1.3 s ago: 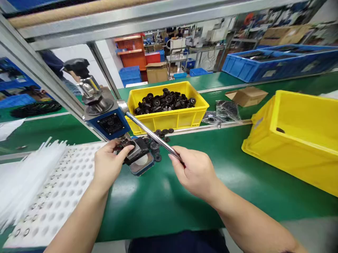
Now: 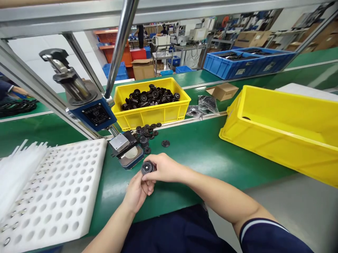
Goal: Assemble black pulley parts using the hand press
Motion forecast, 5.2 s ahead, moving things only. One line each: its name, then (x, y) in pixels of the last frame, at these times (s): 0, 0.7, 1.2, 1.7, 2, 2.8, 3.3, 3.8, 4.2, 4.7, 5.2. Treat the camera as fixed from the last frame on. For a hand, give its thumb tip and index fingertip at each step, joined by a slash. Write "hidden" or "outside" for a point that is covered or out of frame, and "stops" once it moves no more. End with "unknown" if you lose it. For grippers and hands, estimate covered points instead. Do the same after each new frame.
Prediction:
dark cylindrical pulley shaft: hidden hidden hidden (27, 198) (53, 185) (150, 162) (145, 160) (144, 164) (145, 164) stops
large black pulley disc: (166, 143) (164, 144) (162, 147) (163, 145) (162, 148) (152, 157) (145, 156) (145, 161) (145, 162) (146, 162) (148, 163)
left hand: (146, 170)/(150, 175) (158, 183)/(158, 177) (41, 191)/(30, 191) (19, 197)/(21, 197) (46, 181)/(50, 187) (153, 165)/(152, 161) (150, 163)/(148, 161) (149, 165)/(147, 160) (150, 165)/(149, 162) (152, 166)/(150, 162) (152, 166)/(152, 164)
right hand: (145, 178)/(145, 166) (163, 145)/(165, 139) (160, 149)/(163, 144) (159, 148)/(160, 143) (160, 148)/(158, 146) (154, 159)/(147, 154) (153, 159)/(146, 152) (154, 156)/(151, 153) (159, 160)/(158, 151) (157, 161)/(159, 152) (154, 157)/(157, 150)

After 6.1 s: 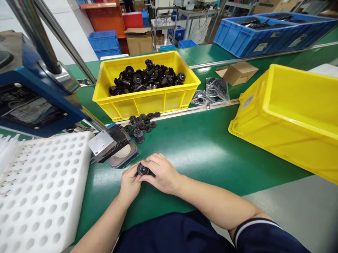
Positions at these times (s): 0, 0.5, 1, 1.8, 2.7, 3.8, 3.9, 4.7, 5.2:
steel press lever with red knob: (37, 32) (37, 32) (37, 32) (37, 32) hidden hidden hidden (116, 130) (111, 125)
dark cylindrical pulley shaft: (141, 171) (140, 170) (145, 163) (74, 163) (80, 138) (80, 138) (82, 139) (86, 142) (85, 139)
large black pulley disc: (143, 170) (142, 168) (146, 161) (91, 162) (84, 142) (83, 142) (85, 142) (89, 145) (88, 142)
small black pulley disc: (143, 169) (142, 166) (147, 158) (95, 161) hidden hidden hidden hidden hidden
left hand: (145, 170)/(148, 164) (144, 169)/(147, 163) (148, 167)/(144, 163) (83, 167)/(79, 152) (89, 141)/(90, 127) (90, 141)/(90, 129) (90, 140)/(92, 131) (93, 140)/(93, 133) (94, 139)/(91, 133)
right hand: (138, 180)/(141, 166) (138, 177)/(140, 163) (155, 143)/(154, 151) (154, 143)/(156, 147) unknown

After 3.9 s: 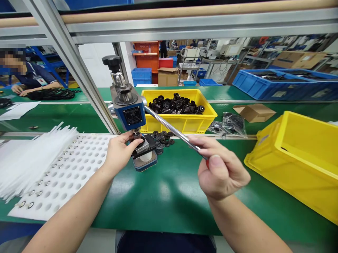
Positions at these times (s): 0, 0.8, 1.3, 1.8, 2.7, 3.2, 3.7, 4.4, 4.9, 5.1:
steel press lever with red knob: (177, 134) (165, 135) (165, 131) (174, 134) (179, 55) stops
dark cylindrical pulley shaft: (136, 136) (136, 139) (136, 137) (134, 136) (163, 171) hidden hidden hidden hidden hidden
large black pulley disc: (137, 139) (137, 142) (138, 139) (136, 138) (164, 171) hidden hidden hidden hidden hidden
pile of black pulley discs: (162, 140) (162, 140) (162, 140) (162, 140) (162, 140) (162, 140) (164, 140) (168, 148) (169, 152) (168, 152)
left hand: (141, 138)/(141, 133) (142, 139)/(140, 134) (143, 138)/(139, 135) (143, 137)/(136, 138) (161, 173)/(164, 180) unknown
right hand: (213, 153)/(204, 150) (183, 153)/(183, 153) (186, 152)/(183, 151) (198, 158)/(192, 150) (162, 180)/(160, 167) (176, 134)/(180, 128) (167, 143)/(169, 136) (161, 149)/(164, 141) (170, 141)/(173, 136) (170, 138)/(173, 133)

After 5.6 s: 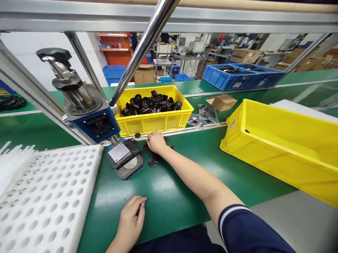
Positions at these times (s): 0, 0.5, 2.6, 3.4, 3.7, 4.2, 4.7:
pile of black pulley discs: (154, 155) (158, 146) (158, 154) stops
dark cylindrical pulley shaft: hidden hidden (92, 202) (150, 183) (148, 181) (146, 179) (145, 181)
large black pulley disc: hidden hidden hidden hidden (157, 162) (149, 171) (146, 176)
left hand: (142, 205)/(147, 201) (139, 203)/(145, 198) (90, 191)/(92, 194) (154, 186)/(151, 179) (153, 184)/(148, 176) (150, 181)/(147, 176) (149, 182)/(147, 182)
right hand: (147, 141)/(147, 138) (141, 147)/(137, 142) (161, 144)/(161, 140) (165, 140)/(167, 137) (153, 162)/(155, 156) (149, 173)/(143, 170) (148, 184)/(142, 175)

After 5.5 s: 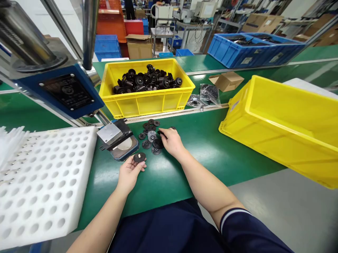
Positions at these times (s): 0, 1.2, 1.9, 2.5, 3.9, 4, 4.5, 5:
small black pulley disc: (161, 134) (149, 156) (141, 160) (140, 162) (141, 159) (140, 162) stops
right hand: (162, 136)/(157, 131) (148, 163)/(148, 153) (142, 166)/(138, 156) (140, 168)/(139, 160) stops

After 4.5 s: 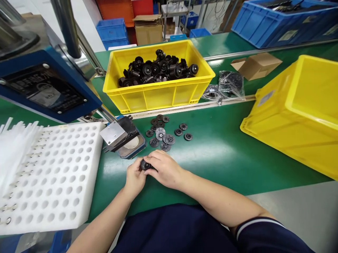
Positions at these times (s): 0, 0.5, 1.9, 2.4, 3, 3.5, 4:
dark cylindrical pulley shaft: (144, 166) (143, 165) (145, 155) (146, 156) (145, 156) (143, 161) (143, 157)
large black pulley disc: (146, 164) (145, 164) (149, 152) (150, 152) (149, 152) (144, 160) (144, 155)
small black pulley disc: (145, 164) (145, 163) (150, 151) (151, 151) (150, 150) (144, 159) (144, 154)
left hand: (148, 166)/(149, 161) (148, 166)/(148, 162) (155, 160)/(150, 152) (155, 161)/(151, 152) (155, 161)/(150, 152) (149, 161)/(146, 157) (148, 159)/(146, 156)

